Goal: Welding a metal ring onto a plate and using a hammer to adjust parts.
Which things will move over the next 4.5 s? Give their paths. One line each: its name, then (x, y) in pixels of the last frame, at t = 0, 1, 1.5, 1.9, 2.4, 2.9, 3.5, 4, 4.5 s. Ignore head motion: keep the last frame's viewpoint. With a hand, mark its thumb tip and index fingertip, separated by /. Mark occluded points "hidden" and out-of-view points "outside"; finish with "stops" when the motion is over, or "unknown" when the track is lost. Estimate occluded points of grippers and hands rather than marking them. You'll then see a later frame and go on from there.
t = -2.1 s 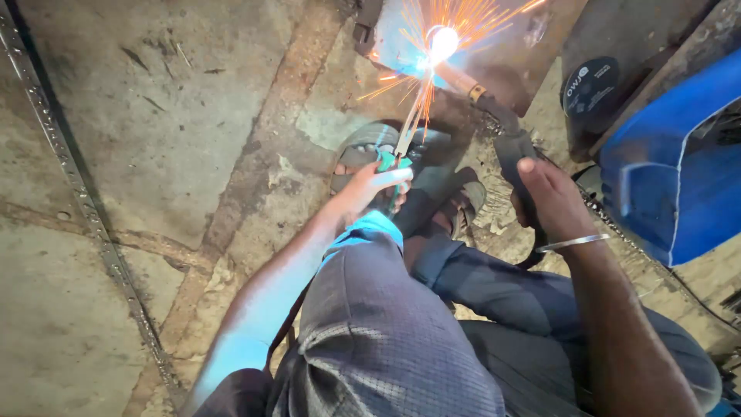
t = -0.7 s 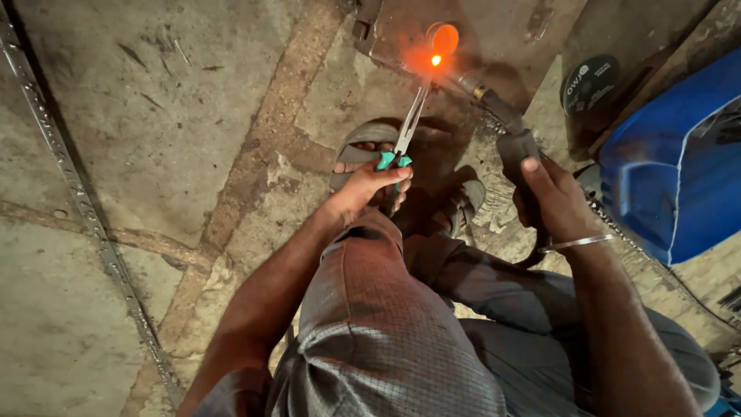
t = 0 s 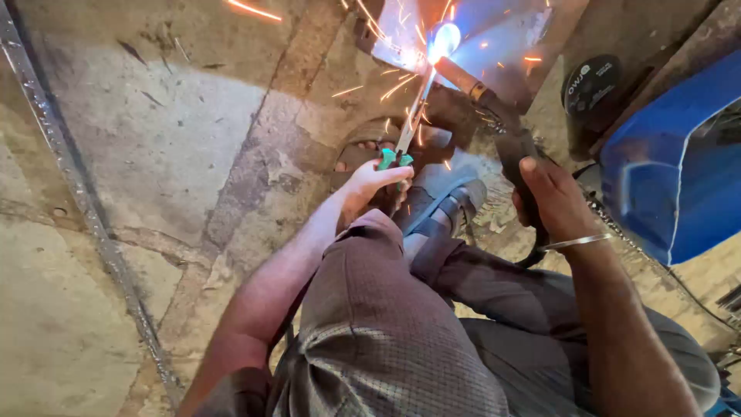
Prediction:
long-nose pliers with teal handles: (402, 147) (397, 149) (412, 159) (429, 175) (405, 125) outside outside outside (625, 33)
black welding torch: (514, 138) (521, 127) (500, 87) stops
looped metal ring clamp: (438, 57) (448, 63) (476, 106) (494, 129) (466, 3) outside hidden hidden hidden
left hand: (408, 172)/(408, 174) (403, 170)/(401, 170) (420, 186)/(418, 174) (438, 201)/(439, 182) (415, 156)/(406, 161) outside outside outside (607, 14)/outside
right hand: (530, 160)/(511, 178) (503, 131)/(532, 129) (468, 156)/(496, 141) (452, 168)/(475, 151) (445, 164)/(468, 148) (445, 156)/(469, 141) (431, 151)/(462, 133) (517, 139)/(530, 123) (698, 93)/outside

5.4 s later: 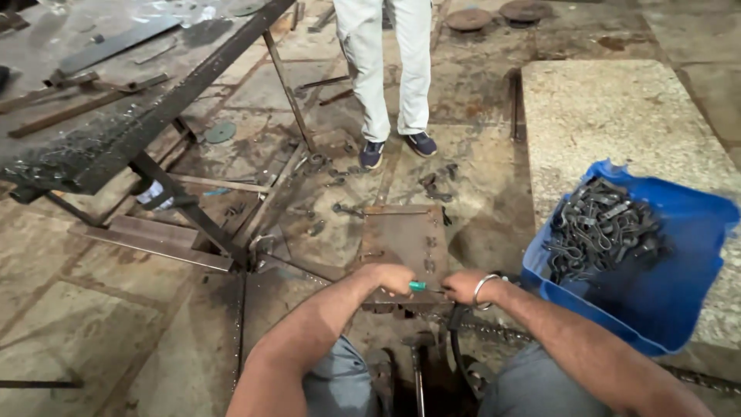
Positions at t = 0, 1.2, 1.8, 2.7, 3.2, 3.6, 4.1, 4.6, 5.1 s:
long-nose pliers with teal handles: (424, 287) (357, 265) (355, 270) (371, 304) (376, 306) (380, 305) (386, 307) stops
left hand: (408, 297)/(402, 293) (343, 281)/(340, 278) (348, 285)/(345, 284) (372, 317)/(380, 314) (376, 321)/(386, 314) (380, 320)/(391, 312) (386, 323)/(392, 318) stops
right hand: (445, 295)/(448, 290) (554, 278)/(557, 267) (561, 246)/(574, 235) (403, 262)/(391, 261) (383, 253)/(391, 252) (374, 260)/(383, 265) stops

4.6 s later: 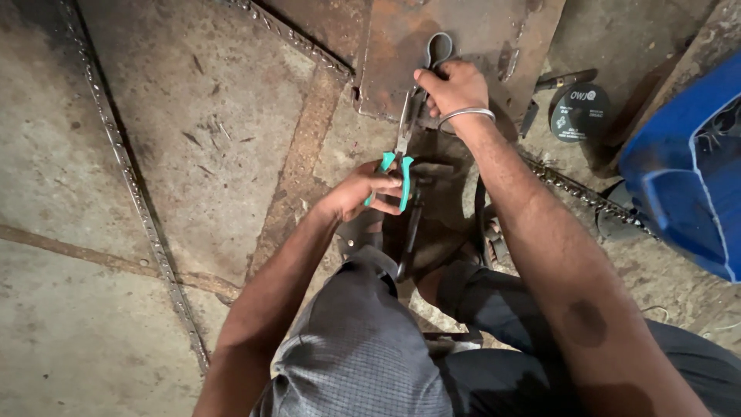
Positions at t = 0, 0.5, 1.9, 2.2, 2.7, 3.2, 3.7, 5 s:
steel-handled hammer: (415, 214) (415, 214) (415, 214) (415, 214) (415, 214) (415, 214) (415, 214) (434, 197)
looped metal ring clamp: (433, 64) (437, 62) (431, 67) (432, 66) (434, 67) (434, 67) (434, 67) (418, 56)
left hand: (398, 182)/(403, 169) (395, 185)/(401, 173) (393, 176)/(406, 158) (393, 175)/(405, 158) (391, 173)/(405, 158) (390, 173)/(403, 159) (396, 175)/(410, 166) (410, 161)/(415, 177)
right hand: (419, 71)/(425, 84) (421, 70)/(425, 82) (417, 75)/(425, 90) (418, 74)/(427, 89) (419, 75)/(425, 89) (419, 76)/(425, 91) (418, 76)/(425, 90) (424, 203)/(435, 206)

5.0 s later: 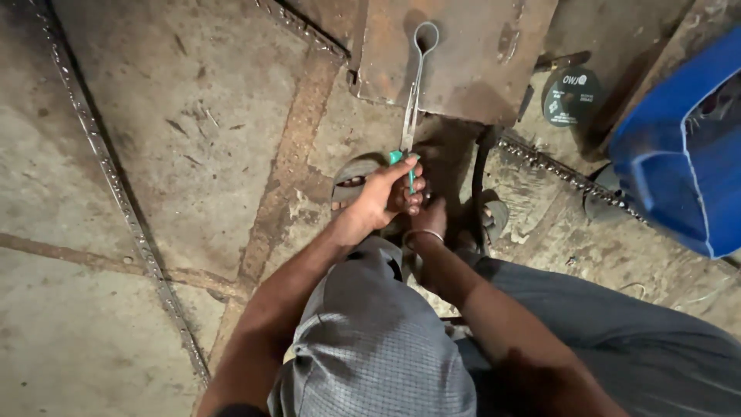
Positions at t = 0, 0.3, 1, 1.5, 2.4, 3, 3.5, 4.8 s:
long-nose pliers with teal handles: (406, 147) (403, 151) (403, 151) (408, 154) (407, 150) (407, 156) (403, 157) (401, 168)
black welding torch: (516, 116) (516, 116) (516, 116) (516, 116) (516, 116) (516, 116) (509, 116) (448, 128)
steel-handled hammer: (430, 195) (473, 154) (525, 144) (555, 130) (506, 129) (438, 200) (407, 216) (407, 216)
looped metal ring clamp: (423, 54) (419, 62) (419, 61) (426, 66) (425, 62) (419, 68) (416, 70) (419, 84)
left hand: (411, 160)/(415, 175) (411, 164)/(412, 179) (411, 163)/(412, 178) (416, 167)/(416, 182) (417, 166)/(415, 179) (414, 169)/(415, 183) (409, 170)/(409, 185) (409, 180)/(408, 194)
right hand: (416, 199)/(426, 202) (456, 180)/(457, 179) (481, 132)/(490, 118) (509, 127)/(504, 130) (485, 164)/(477, 162) (432, 212)/(443, 214) (494, 135)/(528, 122) (509, 167)/(506, 195)

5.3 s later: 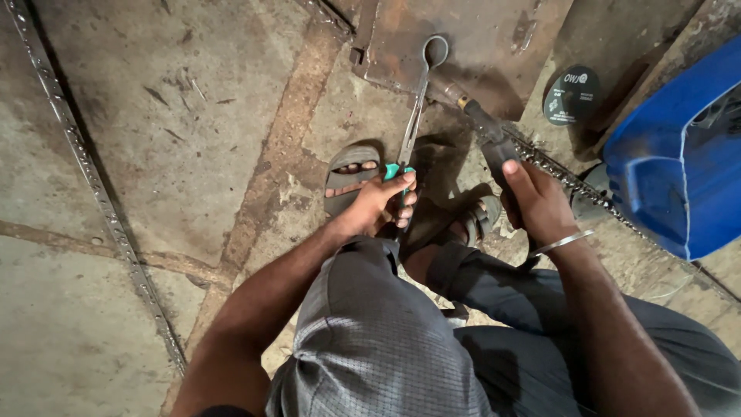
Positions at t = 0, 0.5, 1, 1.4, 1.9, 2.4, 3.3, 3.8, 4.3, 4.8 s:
long-nose pliers with teal handles: (404, 159) (404, 160) (405, 160) (406, 158) (405, 159) (405, 160) (405, 159) (404, 161) (402, 162) (384, 149)
black welding torch: (496, 142) (498, 142) (499, 143) (499, 141) (518, 133) (508, 137) (495, 141) (505, 138) (536, 130) (510, 117)
left hand: (411, 174)/(408, 189) (412, 177)/(411, 188) (411, 175)/(411, 189) (413, 174)/(411, 188) (411, 174)/(410, 188) (412, 174)/(410, 188) (411, 175)/(412, 189) (412, 176)/(409, 189) (409, 178)/(408, 191) (397, 161)/(386, 169)
right hand: (511, 162)/(507, 191) (510, 164)/(506, 192) (514, 163)/(506, 192) (511, 163)/(506, 191) (532, 152)/(517, 165) (519, 159)/(507, 179) (508, 165)/(496, 187) (518, 159)/(507, 181) (528, 128)/(551, 131) (482, 154)/(496, 147)

